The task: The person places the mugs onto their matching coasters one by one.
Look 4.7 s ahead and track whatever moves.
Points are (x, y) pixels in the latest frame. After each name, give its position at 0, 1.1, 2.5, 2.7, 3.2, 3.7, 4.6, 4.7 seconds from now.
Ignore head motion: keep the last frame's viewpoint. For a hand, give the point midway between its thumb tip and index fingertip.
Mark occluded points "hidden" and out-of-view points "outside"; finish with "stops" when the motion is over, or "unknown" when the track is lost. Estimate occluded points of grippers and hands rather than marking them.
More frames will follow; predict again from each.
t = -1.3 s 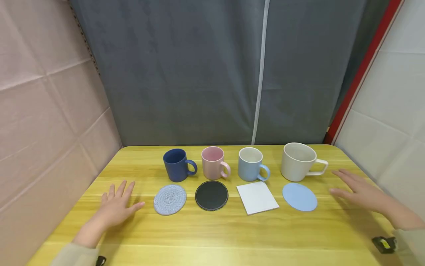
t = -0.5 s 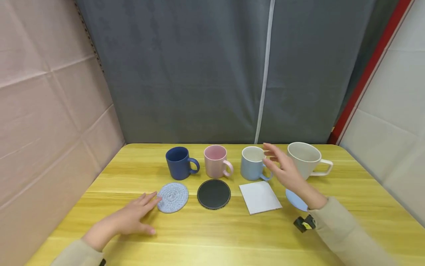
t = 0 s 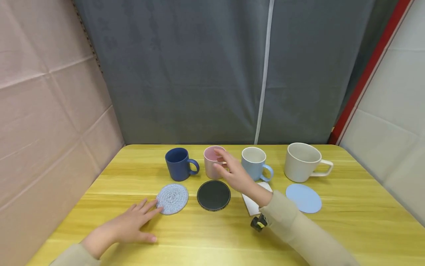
dark blue mug: (178, 164) (178, 164) (176, 164) (177, 164) (177, 163) (174, 169) (167, 185) (167, 186)
right hand: (213, 159) (191, 164) (185, 168) (186, 168) (187, 168) (187, 174) (183, 189) (182, 191)

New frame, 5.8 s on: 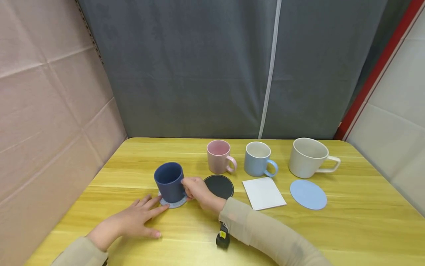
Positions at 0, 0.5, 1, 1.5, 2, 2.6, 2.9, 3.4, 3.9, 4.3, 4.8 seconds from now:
right hand: (185, 188) (186, 188) (183, 186) (216, 158) (231, 154) (232, 159) (229, 162) (228, 163) (229, 163) stops

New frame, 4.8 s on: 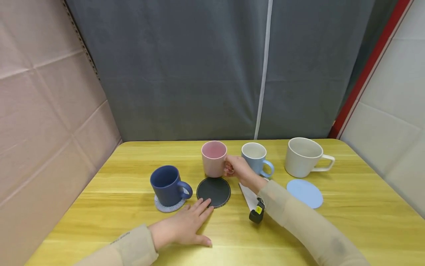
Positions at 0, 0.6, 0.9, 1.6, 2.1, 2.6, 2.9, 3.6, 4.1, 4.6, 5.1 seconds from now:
pink mug: (214, 159) (213, 170) (214, 175) (213, 179) stops
right hand: (228, 165) (231, 174) (232, 178) (231, 182) (231, 184) (231, 184) (231, 186) (233, 178) (273, 151) (274, 157) (270, 159)

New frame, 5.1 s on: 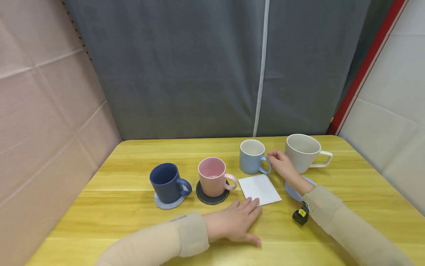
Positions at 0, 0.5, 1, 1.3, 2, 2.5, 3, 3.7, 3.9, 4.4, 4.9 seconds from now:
light blue mug: (252, 157) (251, 156) (252, 156) (252, 157) (255, 155) (257, 161) (258, 174) (260, 178) stops
right hand: (269, 156) (266, 163) (267, 164) (267, 164) (273, 162) (277, 169) (281, 181) (284, 186) stops

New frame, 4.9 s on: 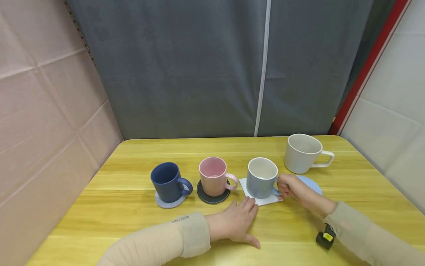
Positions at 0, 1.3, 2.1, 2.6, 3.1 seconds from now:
left hand: (260, 228) (266, 229) (319, 235) (315, 222) (312, 222)
right hand: (284, 185) (312, 157) (341, 148) (329, 153) (329, 156)

